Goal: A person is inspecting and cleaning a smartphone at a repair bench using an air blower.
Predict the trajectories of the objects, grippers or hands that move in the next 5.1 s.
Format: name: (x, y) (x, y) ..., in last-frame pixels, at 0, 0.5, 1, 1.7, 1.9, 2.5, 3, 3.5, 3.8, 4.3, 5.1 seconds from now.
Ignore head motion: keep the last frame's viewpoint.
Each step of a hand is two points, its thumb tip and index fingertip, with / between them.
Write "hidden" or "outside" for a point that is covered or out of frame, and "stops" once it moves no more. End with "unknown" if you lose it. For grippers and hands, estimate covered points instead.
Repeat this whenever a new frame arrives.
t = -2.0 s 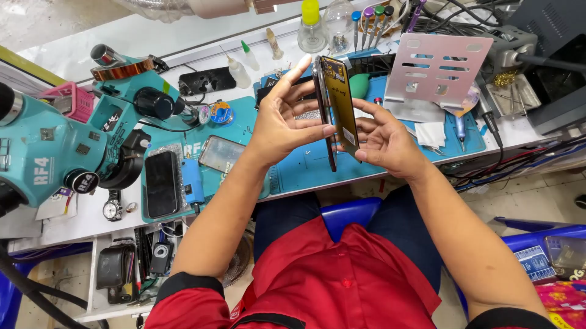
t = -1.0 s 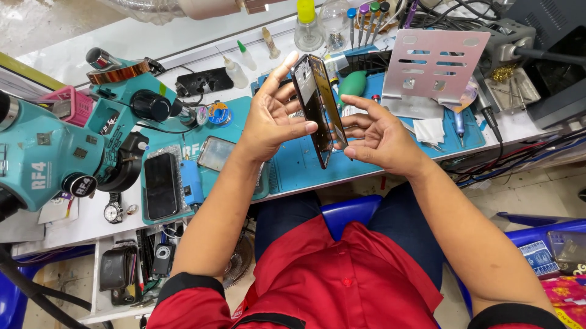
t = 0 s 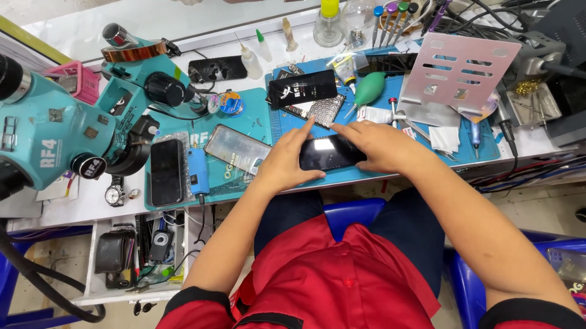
green rubber air blower: (369, 89) (369, 89) (396, 92) (447, 99) (428, 136) (416, 139) (383, 75) (381, 78) (379, 80) stops
yellow and silver glue tube: (343, 69) (343, 69) (343, 69) (343, 69) (343, 69) (343, 69) (343, 69) (343, 69) (351, 63) (340, 87) (321, 112)
left hand: (322, 179)/(313, 118) (328, 173)/(332, 113) (329, 170)/(334, 103) (329, 160)/(328, 98) (327, 160)/(328, 102) (327, 161)/(328, 103) (331, 170)/(335, 107) (328, 170)/(331, 115) (327, 170)/(330, 115) (328, 170)/(330, 119) (331, 174)/(331, 124)
right hand: (362, 166)/(335, 127) (362, 166)/(336, 128) (351, 78)/(376, 75) (448, 116)/(468, 76) (484, 130)/(428, 127) (467, 125)/(421, 135) (371, 92)/(399, 48) (361, 93)/(356, 86) (356, 77)/(362, 72) (359, 94)/(365, 95) (351, 119)/(336, 108)

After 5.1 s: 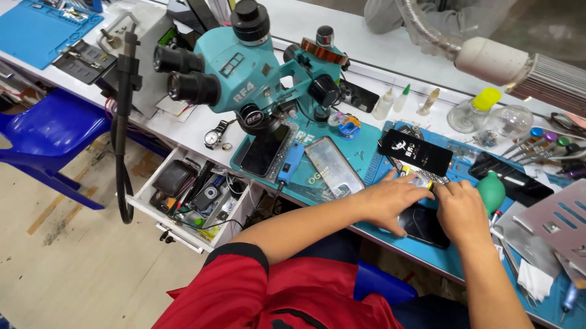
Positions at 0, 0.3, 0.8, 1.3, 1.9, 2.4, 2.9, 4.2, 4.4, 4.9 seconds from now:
black smartphone with loose screen: (422, 225) (423, 226) (428, 216) (428, 218) (429, 217) (428, 218) (430, 218) (439, 223) (448, 211) (433, 188)
yellow and silver glue tube: (418, 179) (418, 177) (425, 174) (424, 178) (424, 176) (425, 179) (432, 175) (442, 175) hidden hidden
left hand: (402, 238)/(431, 197) (405, 237)/(433, 195) (408, 230)/(440, 187) (409, 231)/(437, 193) (409, 231)/(438, 193) (409, 233)/(438, 193) (410, 231)/(442, 193) (413, 230)/(462, 201) (437, 217)/(481, 175) (437, 183)/(436, 166)
right hand: (445, 202)/(436, 185) (448, 199)/(441, 195) (452, 190)/(444, 182) (442, 190)/(442, 186) (439, 189)/(443, 183) (439, 188)/(446, 193) (447, 190)/(454, 191) (457, 215)/(460, 202) (470, 213)/(473, 202) (454, 213)/(453, 203)

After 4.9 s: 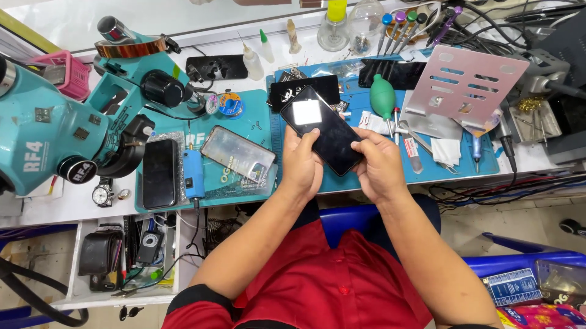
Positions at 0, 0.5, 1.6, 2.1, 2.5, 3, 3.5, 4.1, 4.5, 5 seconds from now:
black smartphone with loose screen: (322, 131) (326, 133) (349, 132) (342, 131) (342, 127) stops
left hand: (320, 127)/(311, 110) (326, 132)/(316, 114) (341, 149)/(331, 119) (355, 139)/(329, 116) (354, 135)/(329, 113) stops
right hand: (353, 142)/(349, 132) (352, 142)/(350, 135) (510, 236)/(507, 203) (386, 127)/(372, 127) (382, 124)/(367, 126) (383, 127)/(369, 128) (382, 129)/(370, 130) stops

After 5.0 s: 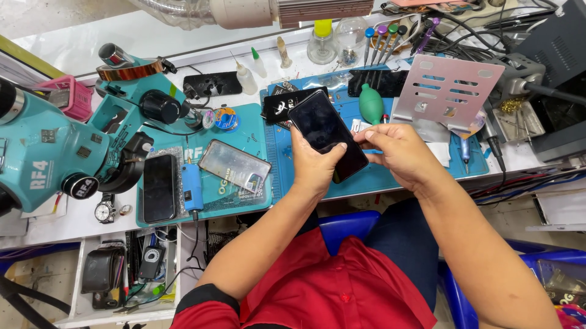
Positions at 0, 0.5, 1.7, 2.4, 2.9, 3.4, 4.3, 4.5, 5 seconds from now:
right hand: (368, 134)/(356, 139) (368, 133)/(356, 139) (368, 133)/(358, 138) (366, 134)/(356, 139) (366, 133)/(355, 139) (365, 133)/(355, 138) (364, 135)/(354, 137) (353, 148)/(350, 132) (350, 145)/(348, 140)

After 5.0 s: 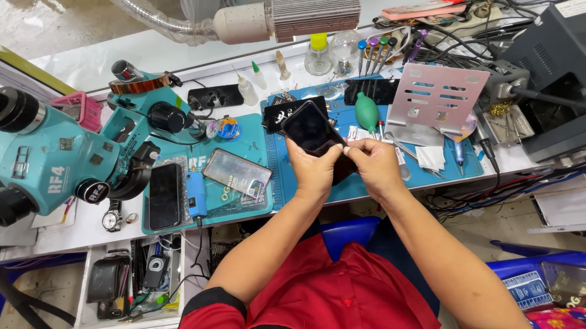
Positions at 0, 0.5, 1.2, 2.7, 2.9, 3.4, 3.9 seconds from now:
black smartphone with loose screen: (320, 143) (327, 145) (325, 145) (324, 135) (330, 137) (347, 164) (354, 168)
left hand: (344, 144)/(312, 127) (336, 145)/(316, 130) (343, 142)/(315, 129) (338, 141)/(311, 123) (340, 147)/(319, 119) (354, 160)/(351, 140) (358, 162)/(359, 143)
right hand: (347, 151)/(345, 146) (351, 139)/(347, 142) (358, 137)/(350, 137) (548, 252)/(534, 262) (455, 158)/(444, 147) (372, 128)/(363, 119) (372, 127)/(369, 114)

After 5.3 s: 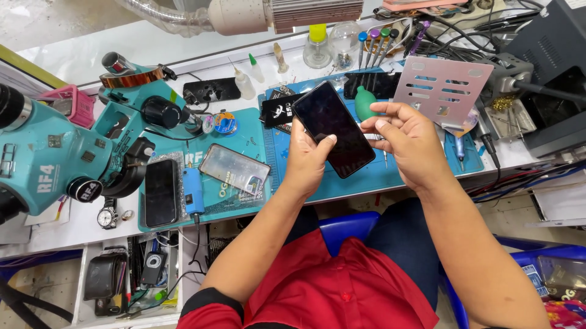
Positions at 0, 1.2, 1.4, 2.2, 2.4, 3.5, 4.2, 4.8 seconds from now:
black smartphone with loose screen: (333, 130) (334, 139) (335, 140) (335, 142) (335, 142) (345, 164) (360, 169) (359, 167)
left hand: (334, 135)/(320, 112) (334, 139)/(322, 121) (335, 141)/(322, 122) (338, 141)/(324, 122) (339, 142)/(325, 122) (325, 164)/(330, 139) (351, 170)/(352, 140) (349, 166)/(348, 137)
right hand: (378, 123)/(372, 109) (372, 129)/(365, 114) (372, 130)/(363, 116) (376, 130)/(362, 121) (376, 130)/(362, 122) (365, 137)/(367, 116) (360, 138)/(362, 118) (359, 138)/(357, 117)

